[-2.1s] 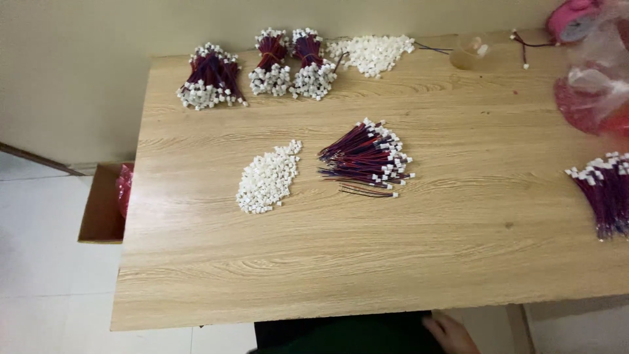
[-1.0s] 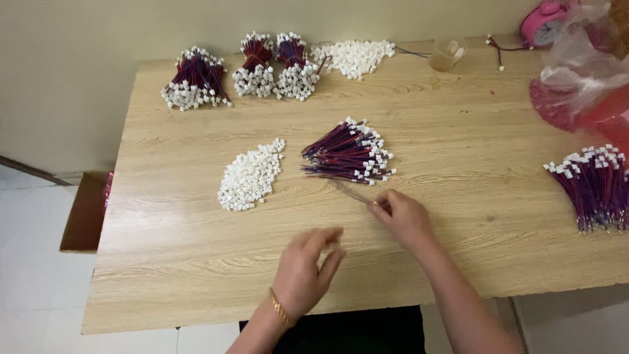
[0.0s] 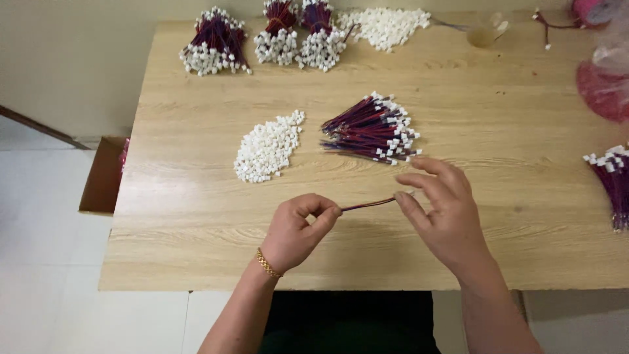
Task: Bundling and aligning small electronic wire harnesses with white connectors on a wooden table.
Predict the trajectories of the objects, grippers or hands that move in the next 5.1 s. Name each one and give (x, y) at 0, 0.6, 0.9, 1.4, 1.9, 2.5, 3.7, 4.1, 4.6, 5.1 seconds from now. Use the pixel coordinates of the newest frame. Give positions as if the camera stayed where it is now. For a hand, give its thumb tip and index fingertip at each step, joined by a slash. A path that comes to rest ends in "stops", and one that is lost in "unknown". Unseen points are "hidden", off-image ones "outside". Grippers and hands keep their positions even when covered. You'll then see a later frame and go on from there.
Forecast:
red and blue wire harness: (366, 205) (376, 206) (368, 207) (366, 207) (368, 210) (365, 204) (364, 210) (363, 211) (366, 213) (357, 217)
left hand: (336, 210)/(339, 212) (310, 190)/(316, 176) (337, 205)/(340, 208) (331, 202)/(339, 203) (336, 204)/(339, 205) (333, 204)/(336, 208) (331, 204)/(337, 208) (329, 203)/(339, 207) (303, 193)/(305, 193) (282, 176)/(278, 175)
right hand: (394, 199)/(396, 182) (359, 206)/(358, 213) (356, 208)/(355, 215) (354, 208)/(351, 216) (355, 209)/(353, 219) (355, 204)/(350, 196) (350, 212)/(348, 216) (349, 210)/(347, 217) (350, 217)/(351, 220) (341, 218)/(342, 221)

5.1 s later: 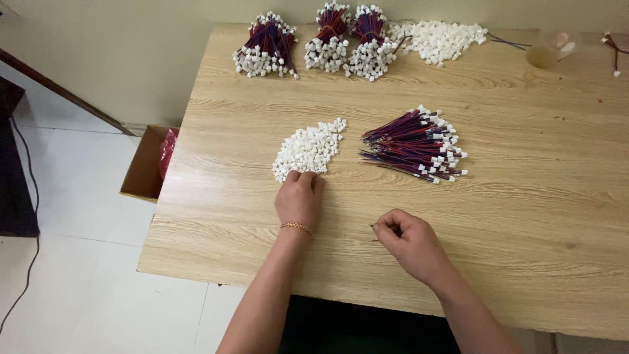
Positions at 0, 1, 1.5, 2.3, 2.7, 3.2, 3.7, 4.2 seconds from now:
left hand: (319, 180)/(315, 178) (361, 213)/(371, 205) (360, 216)/(368, 209) (362, 220)/(369, 213) (365, 221)/(369, 215) (369, 218)/(373, 214) (359, 211)/(366, 207) (363, 215)/(369, 211)

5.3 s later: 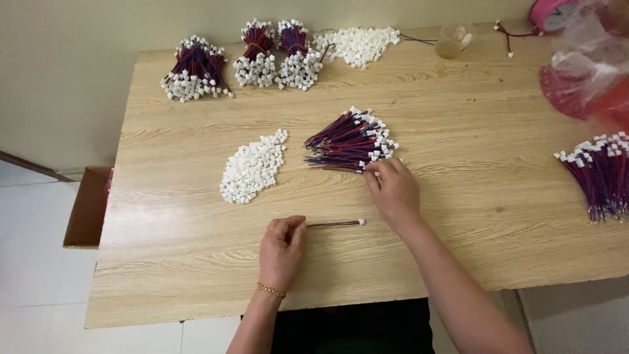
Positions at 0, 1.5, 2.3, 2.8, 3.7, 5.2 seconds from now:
red and blue wire harness: (340, 169) (326, 212) (318, 225) (319, 220) (324, 217) (329, 212)
left hand: (303, 226)/(302, 219) (320, 215)/(326, 214) (311, 226)/(313, 220) (315, 219)/(316, 217) (309, 212)/(310, 212) (268, 184)/(272, 182)
right hand: (366, 175)/(367, 168) (336, 202)/(335, 202) (323, 224)/(321, 225) (320, 224)/(320, 228) (319, 218)/(320, 225) (319, 215)/(318, 217)

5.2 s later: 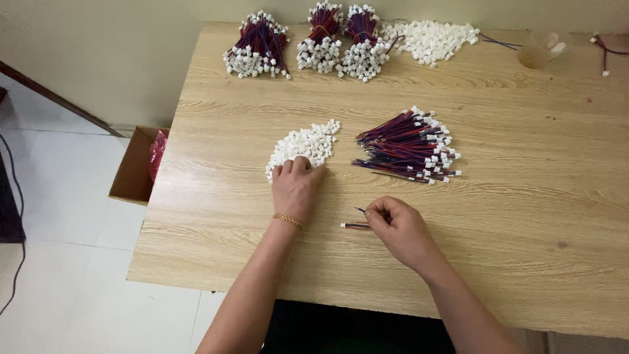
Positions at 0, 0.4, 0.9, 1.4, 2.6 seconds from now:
red and blue wire harness: (381, 214) (382, 211) (389, 227) (393, 230) (392, 232)
left hand: (316, 173)/(321, 172) (321, 183)/(322, 177) (351, 220)/(353, 206) (355, 224)/(358, 213) (356, 223)/(359, 212)
right hand: (370, 216)/(369, 218) (368, 211)/(368, 212) (370, 227)/(370, 228) (376, 233)/(379, 236) (379, 233)/(382, 236)

